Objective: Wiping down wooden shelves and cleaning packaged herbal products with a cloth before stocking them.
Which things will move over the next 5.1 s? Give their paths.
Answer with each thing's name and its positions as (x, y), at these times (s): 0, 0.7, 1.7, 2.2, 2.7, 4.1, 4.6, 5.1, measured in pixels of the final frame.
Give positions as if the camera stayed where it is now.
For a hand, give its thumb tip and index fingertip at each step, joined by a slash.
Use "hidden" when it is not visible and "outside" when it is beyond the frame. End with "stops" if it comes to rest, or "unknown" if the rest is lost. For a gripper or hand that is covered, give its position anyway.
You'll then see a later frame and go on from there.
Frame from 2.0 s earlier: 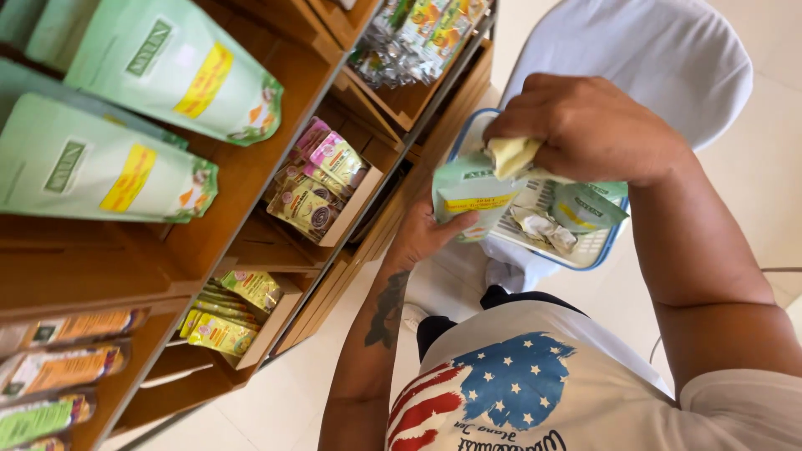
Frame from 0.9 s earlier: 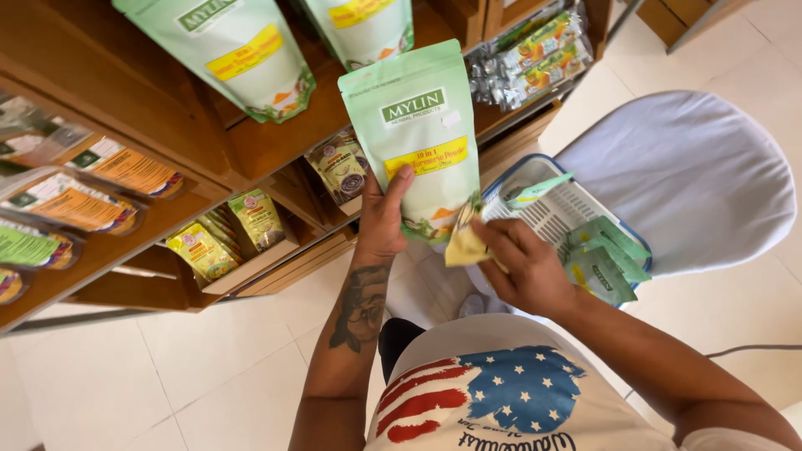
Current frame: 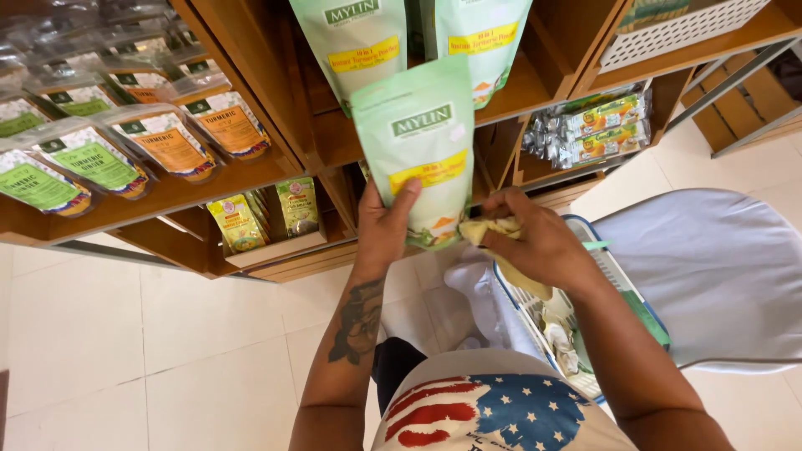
yellow patterned cloth: (499, 241) (434, 182) (424, 170) (425, 174) (461, 208) (604, 354) (642, 333) (738, 219)
mint green Mylin turmeric pouch: (420, 157) (400, 77) (380, 66) stops
mint green Mylin turmeric pouch: (643, 341) (643, 341) (643, 341) (643, 341) (643, 341) (641, 329) (662, 295) (642, 222)
left hand: (424, 183)/(412, 171) (385, 108)/(367, 85) (385, 132)/(349, 114) (387, 127)/(350, 110) (426, 161)/(395, 131) (591, 319)/(604, 305) (586, 316)/(602, 268) (585, 269)/(596, 254)
right hand: (487, 242)/(487, 209) (416, 142)/(429, 123) (407, 130)/(427, 119) (404, 137)/(415, 114) (447, 176)/(448, 161) (629, 343)/(627, 346) (649, 304)/(640, 297) (727, 219)/(766, 187)

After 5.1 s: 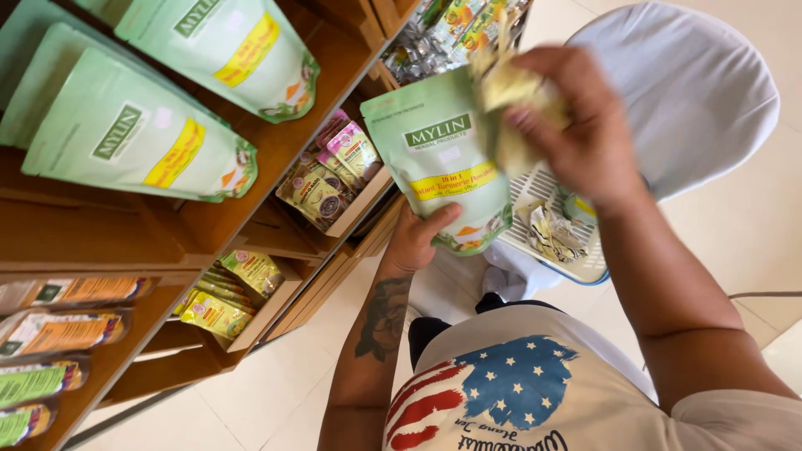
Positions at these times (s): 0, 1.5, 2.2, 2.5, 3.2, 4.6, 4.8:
yellow patterned cloth: (516, 110) (350, 125) (319, 106) (323, 108) (315, 109) (509, 195) (539, 184)
mint green Mylin turmeric pouch: (445, 163) (251, 79) (216, 49) (221, 43) (223, 42) (248, 49) (248, 49)
left hand: (453, 214)/(457, 191) (307, 133)/(275, 114) (287, 117)/(251, 96) (293, 123)/(249, 117) (286, 116)/(251, 111) (500, 198)/(505, 185) (528, 192)/(531, 178)
right hand: (511, 113)/(515, 66) (316, 103)/(319, 72) (298, 100)/(291, 32) (302, 110)/(312, 60) (301, 99)/(305, 63) (511, 192)/(514, 173) (546, 190)/(552, 168)

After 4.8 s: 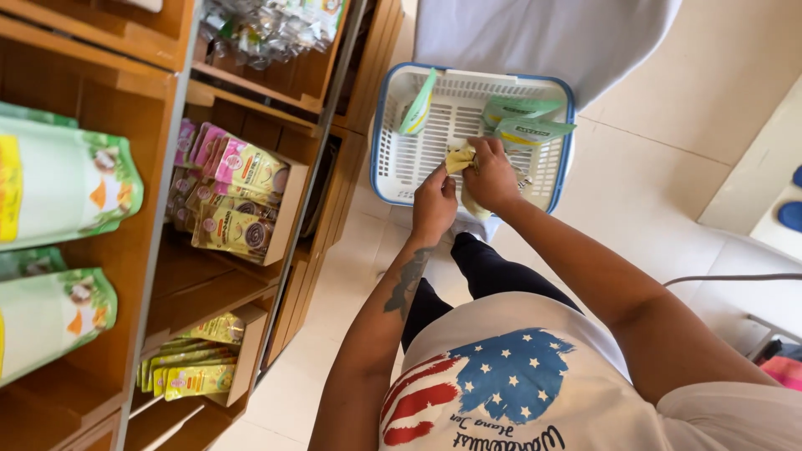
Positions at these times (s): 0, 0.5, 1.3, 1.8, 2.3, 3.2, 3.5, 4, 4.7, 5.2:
yellow patterned cloth: (461, 165) (519, 151) (439, 157) (343, 252) (198, 231) (283, 331) (181, 376) (155, 355) (150, 330) (154, 313)
mint green Mylin turmeric pouch: (533, 132) (528, 136) (384, 217) (304, 223) (331, 265) (117, 349) outside outside outside outside
left hand: (452, 180)/(451, 162) (457, 185)/(455, 166) (407, 238)/(401, 214) (349, 263)/(337, 237) (368, 291)/(362, 264) (181, 371)/(145, 354) (80, 411)/(29, 398) (98, 358)/(34, 371) (129, 342)/(81, 365) (118, 336)/(76, 355)
right hand: (471, 170)/(470, 143) (532, 146)/(527, 138) (423, 140)/(391, 103) (370, 259)/(340, 259) (224, 208)/(180, 216) (221, 334)/(198, 302) (87, 383)/(68, 360) (107, 381)/(49, 319) (116, 347)/(60, 292) (117, 319)/(61, 269)

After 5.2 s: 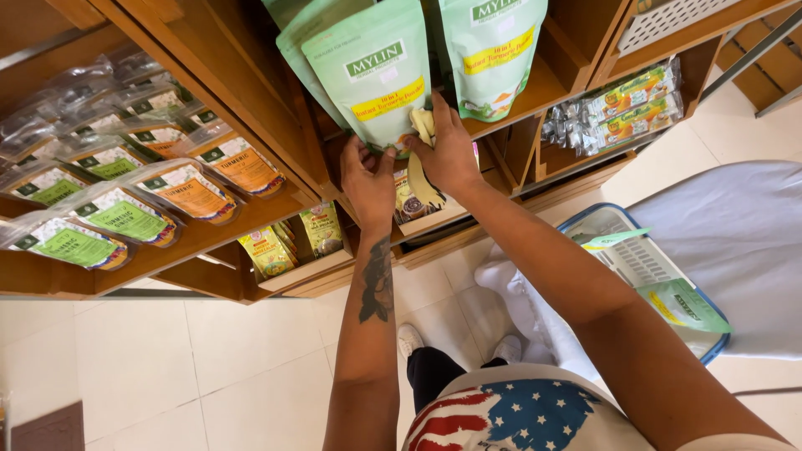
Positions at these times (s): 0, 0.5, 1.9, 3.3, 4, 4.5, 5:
yellow patterned cloth: (422, 160) (417, 166) (635, 279) outside (534, 222) (541, 239) (521, 176)
mint green Mylin turmeric pouch: (376, 78) (371, 80) (359, 95) stops
mint green Mylin turmeric pouch: (683, 307) (683, 307) (683, 307) (590, 196) (573, 148) (532, 127) (493, 64)
left hand: (391, 151)/(359, 136) (400, 173)/(377, 146) (611, 291)/(628, 274) (598, 255)/(603, 234) (555, 256)/(542, 194) (524, 201)/(502, 148) (492, 128)/(465, 97)
right hand: (406, 142)/(433, 92) (436, 172)/(415, 129) (644, 298)/(667, 264) outside (531, 242)/(509, 218) (522, 204)/(524, 183) (509, 132)/(525, 103)

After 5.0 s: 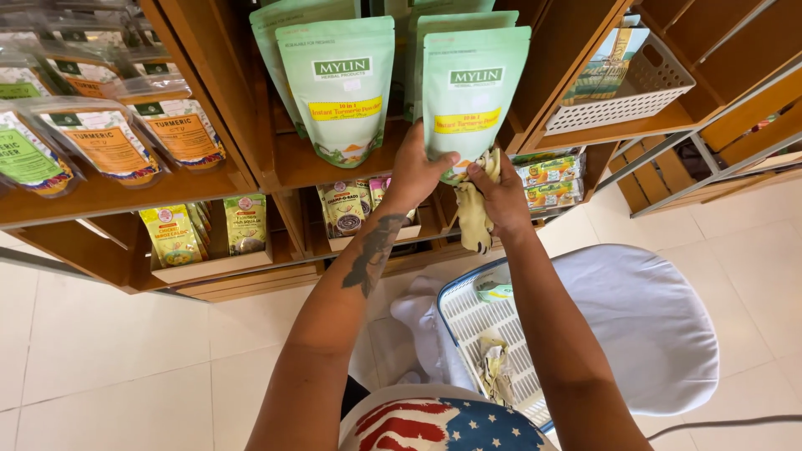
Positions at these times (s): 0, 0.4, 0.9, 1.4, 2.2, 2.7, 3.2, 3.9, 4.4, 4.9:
yellow patterned cloth: (475, 207) (468, 194) (464, 188) (474, 207) (501, 323) (524, 298) (530, 296) (623, 271) (517, 301) (512, 281)
mint green Mylin turmeric pouch: (469, 100) (469, 95) (469, 83) (488, 88) stops
mint green Mylin turmeric pouch: (495, 291) (495, 291) (495, 291) (495, 291) (495, 291) (495, 291) (500, 316) (475, 271) (445, 204) (417, 191)
left hand: (460, 155)/(440, 123) (452, 143)/(433, 116) (442, 150)/(421, 119) (440, 168)/(418, 131) (502, 300)/(510, 288) (497, 320)/(505, 308) (483, 312)/(491, 299) (521, 300)/(523, 286) (488, 264)/(487, 235) (465, 262)/(455, 227)
right hand: (473, 164)/(489, 142) (467, 149)/(489, 126) (455, 150)/(486, 126) (474, 175)/(502, 153) (494, 306)/(501, 295) (523, 306)/(538, 278) (539, 303)/(538, 297) (619, 261)/(634, 222) (528, 314)/(516, 291) (519, 271)/(505, 251)

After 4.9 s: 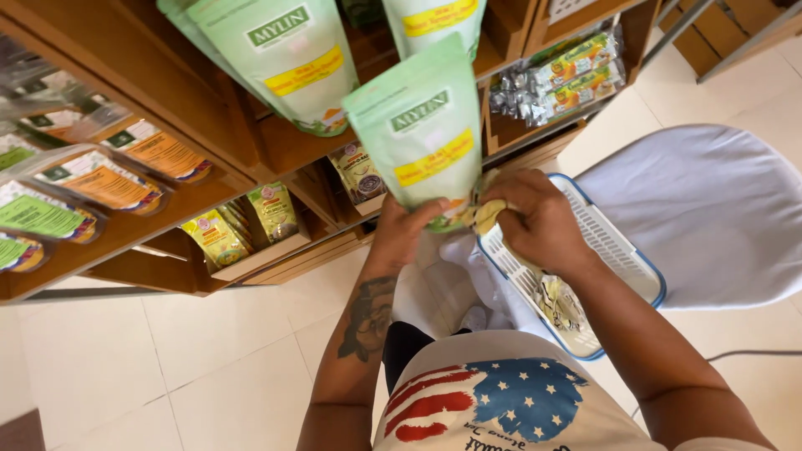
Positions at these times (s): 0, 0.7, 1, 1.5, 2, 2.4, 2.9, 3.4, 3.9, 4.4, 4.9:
yellow patterned cloth: (496, 223) (400, 167) (388, 157) (385, 154) (388, 150) (391, 156) (388, 152) (380, 139) (391, 129) (383, 111) (386, 119)
mint green Mylin turmeric pouch: (183, 25) (183, 25) (183, 25) (183, 25) (183, 25) (200, 40) (214, 24) (238, 15) outside outside outside
mint green Mylin turmeric pouch: (420, 138) (345, 68) (338, 62) (335, 68) (333, 62) (340, 68) (349, 65) (360, 76) (369, 82) (350, 88) (337, 83)
left hand: (452, 211)/(438, 177) (349, 131)/(321, 112) (341, 118)/(312, 101) (347, 132)/(305, 108) (323, 121)/(263, 102) (266, 95)/(269, 95) (246, 81)/(238, 77) (253, 74)/(257, 80) (240, 81)/(259, 83) (353, 106)/(291, 87) (351, 103)/(292, 82)
right hand: (503, 211)/(482, 194) (369, 140)/(381, 89) (357, 130)/(372, 77) (360, 130)/(371, 73) (367, 127)/(383, 67) (352, 133)/(378, 65) (347, 132)/(362, 73) (336, 120)/(354, 60) (346, 97)/(390, 42) (347, 19)/(378, 36) (330, 34)/(363, 32)

